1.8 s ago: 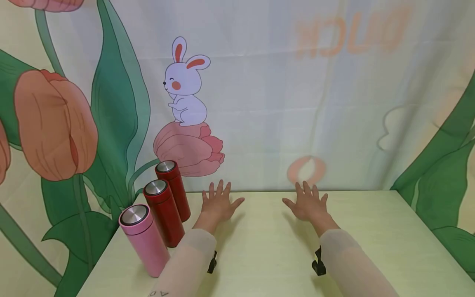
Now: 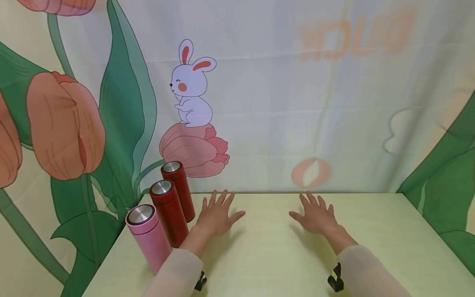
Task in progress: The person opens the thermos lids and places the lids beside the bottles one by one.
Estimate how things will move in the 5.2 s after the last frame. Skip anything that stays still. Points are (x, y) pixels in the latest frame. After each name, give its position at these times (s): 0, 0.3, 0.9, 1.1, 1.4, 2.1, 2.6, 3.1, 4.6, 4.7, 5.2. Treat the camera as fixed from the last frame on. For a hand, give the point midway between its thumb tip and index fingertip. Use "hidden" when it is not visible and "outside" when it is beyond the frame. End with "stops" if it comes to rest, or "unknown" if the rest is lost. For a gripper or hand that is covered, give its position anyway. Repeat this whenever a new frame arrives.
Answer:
left hand: (234, 196) (234, 199) (233, 205) (232, 208) (232, 214) (224, 224) (218, 233) (206, 239) (155, 251) (152, 249) (157, 235)
right hand: (284, 197) (283, 198) (277, 202) (274, 205) (269, 211) (254, 221) (242, 227) (228, 233) (192, 241) (189, 241) (179, 242)

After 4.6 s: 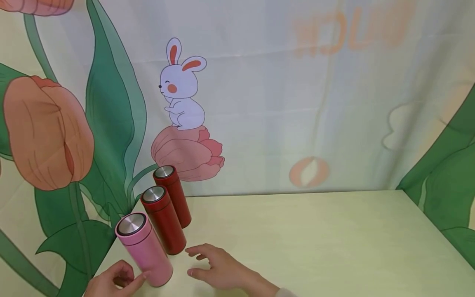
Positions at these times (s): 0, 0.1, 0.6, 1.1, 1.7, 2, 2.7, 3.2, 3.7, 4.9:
pink thermos bottle: (145, 250) (145, 250) (145, 251) (145, 251) (147, 250) (155, 249) (185, 239) (200, 230) (215, 220) (241, 210)
pink thermos lid with steel top: (133, 227) (133, 227) (133, 227) (132, 227) (135, 226) (145, 223) (177, 213) (194, 203) (211, 192) (240, 183)
left hand: (149, 260) (147, 258) (152, 242) (156, 238) (158, 238) (165, 237) (192, 230) (204, 221) (215, 211) (237, 201)
right hand: (188, 248) (184, 248) (174, 250) (169, 252) (172, 250) (178, 247) (197, 235) (209, 224) (221, 217) (244, 208)

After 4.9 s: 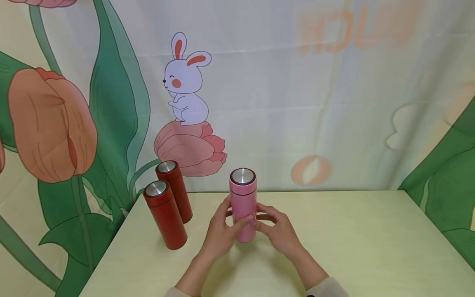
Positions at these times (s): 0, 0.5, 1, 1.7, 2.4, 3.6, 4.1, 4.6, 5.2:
pink thermos bottle: (243, 206) (257, 205) (267, 203) (272, 204) (274, 206) stops
pink thermos lid with steel top: (243, 180) (257, 179) (268, 177) (273, 178) (275, 180) stops
left hand: (238, 197) (251, 195) (260, 197) (265, 197) (267, 197) stops
right hand: (245, 205) (256, 204) (265, 202) (271, 203) (273, 204) (273, 205) (272, 206) (272, 206) (279, 198)

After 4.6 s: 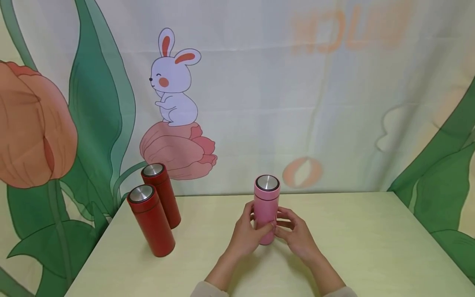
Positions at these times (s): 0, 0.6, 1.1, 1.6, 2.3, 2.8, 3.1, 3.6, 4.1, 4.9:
right hand: (263, 209) (271, 201) (267, 185) (258, 181) (253, 181) stops

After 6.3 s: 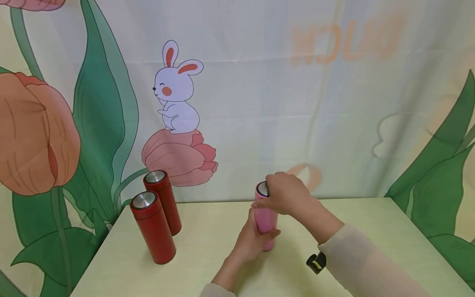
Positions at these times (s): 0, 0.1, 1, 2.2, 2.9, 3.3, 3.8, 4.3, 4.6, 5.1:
right hand: (255, 195) (255, 195) (255, 195) (255, 191) (254, 185) (255, 196) (256, 194) (255, 194) (254, 190) (255, 189)

